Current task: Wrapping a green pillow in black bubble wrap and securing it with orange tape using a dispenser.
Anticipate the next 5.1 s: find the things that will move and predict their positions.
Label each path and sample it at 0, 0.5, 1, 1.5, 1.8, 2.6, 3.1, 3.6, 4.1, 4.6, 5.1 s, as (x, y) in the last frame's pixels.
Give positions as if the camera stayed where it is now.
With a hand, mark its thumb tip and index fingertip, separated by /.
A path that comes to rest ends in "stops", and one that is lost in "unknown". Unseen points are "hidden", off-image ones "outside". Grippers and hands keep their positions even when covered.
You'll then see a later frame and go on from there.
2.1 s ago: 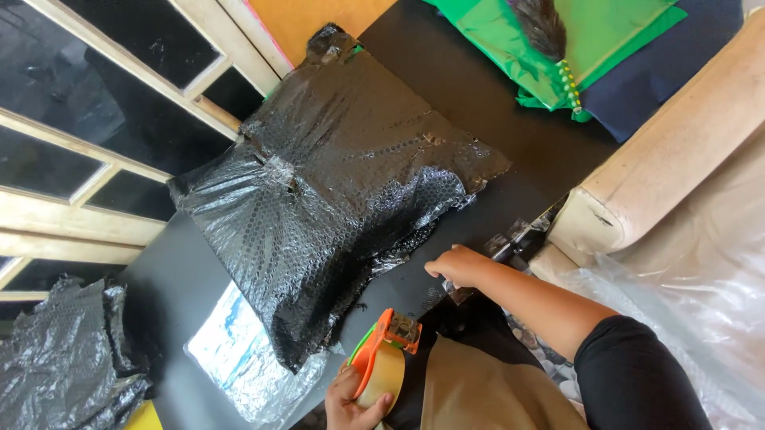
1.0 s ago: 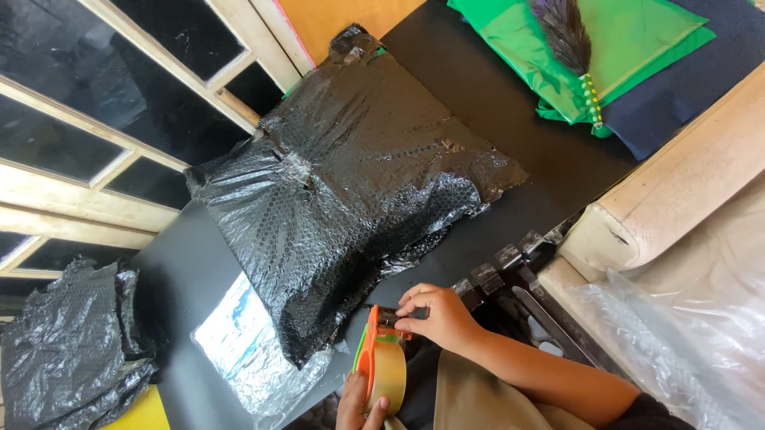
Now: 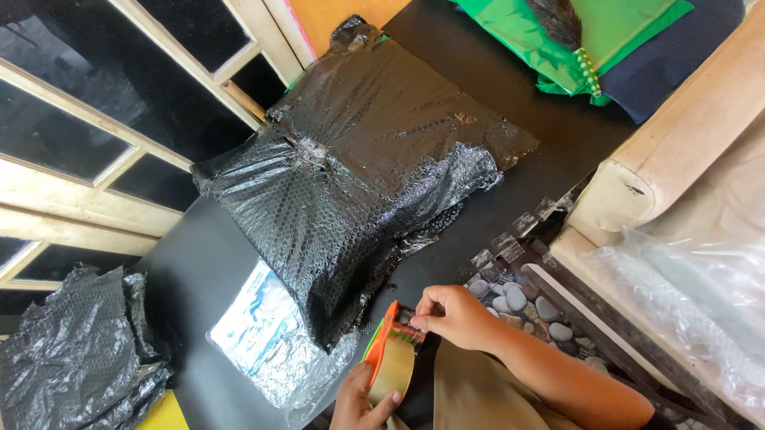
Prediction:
orange tape dispenser with tape roll: (390, 356) (425, 342) (455, 333) (452, 323) (435, 333) (430, 374) (462, 339) (479, 328) (463, 337) (435, 332) (400, 354)
strip of clear tape: hidden (448, 274) (454, 284) (458, 292) (461, 293) (461, 292) (466, 281) (472, 271) stops
strip of clear tape: hidden hidden hidden hidden hidden hidden hidden hidden hidden (457, 268) (423, 282)
left hand: (400, 389)/(387, 387) (426, 369)/(412, 374) (462, 358)/(445, 355) (463, 345)/(445, 347) (449, 358)/(428, 386) (434, 393)/(432, 411) (473, 364)/(459, 371) (498, 348)/(475, 372) (485, 358)/(457, 372) (452, 357)/(434, 355) (414, 392)/(401, 385)
right hand: (413, 322)/(426, 323) (456, 258)/(466, 260) (455, 288)/(464, 287) (468, 288)/(473, 286) (469, 281)/(471, 279) (465, 284)/(468, 268) (469, 289)/(456, 267) (475, 290)/(485, 288) (469, 296)/(487, 291) (458, 265)/(474, 266) (419, 271)/(432, 270)

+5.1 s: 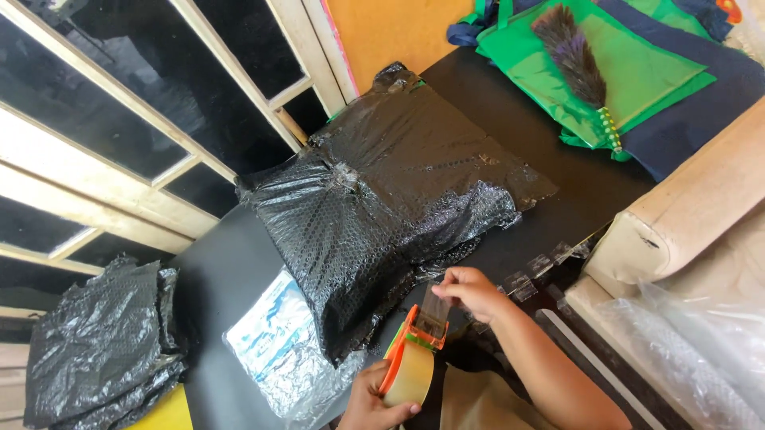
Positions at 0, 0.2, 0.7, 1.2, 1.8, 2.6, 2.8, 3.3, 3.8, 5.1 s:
orange tape dispenser with tape roll: (410, 361) (404, 367) (407, 374) (296, 350) (250, 403) (260, 381) stops
strip of clear tape: (438, 300) (442, 302) (452, 307) (461, 312) (461, 335) (459, 328) stops
left hand: (420, 399)/(407, 393) (411, 408)/(392, 399) (421, 414)/(389, 405) (314, 374)/(302, 369) (273, 396)/(265, 417) (290, 384)/(269, 387) (296, 375)/(277, 370) (343, 334)/(328, 336) (333, 346)/(329, 359) (420, 297)/(405, 273)
right hand: (435, 289)/(447, 290) (420, 309)/(433, 310) (435, 332)/(434, 331) (464, 306)/(461, 308) (456, 326)/(454, 326) (460, 270)/(467, 279) (480, 274)/(479, 276) (421, 262)/(411, 256) (410, 278)/(420, 280) (455, 254)/(457, 263)

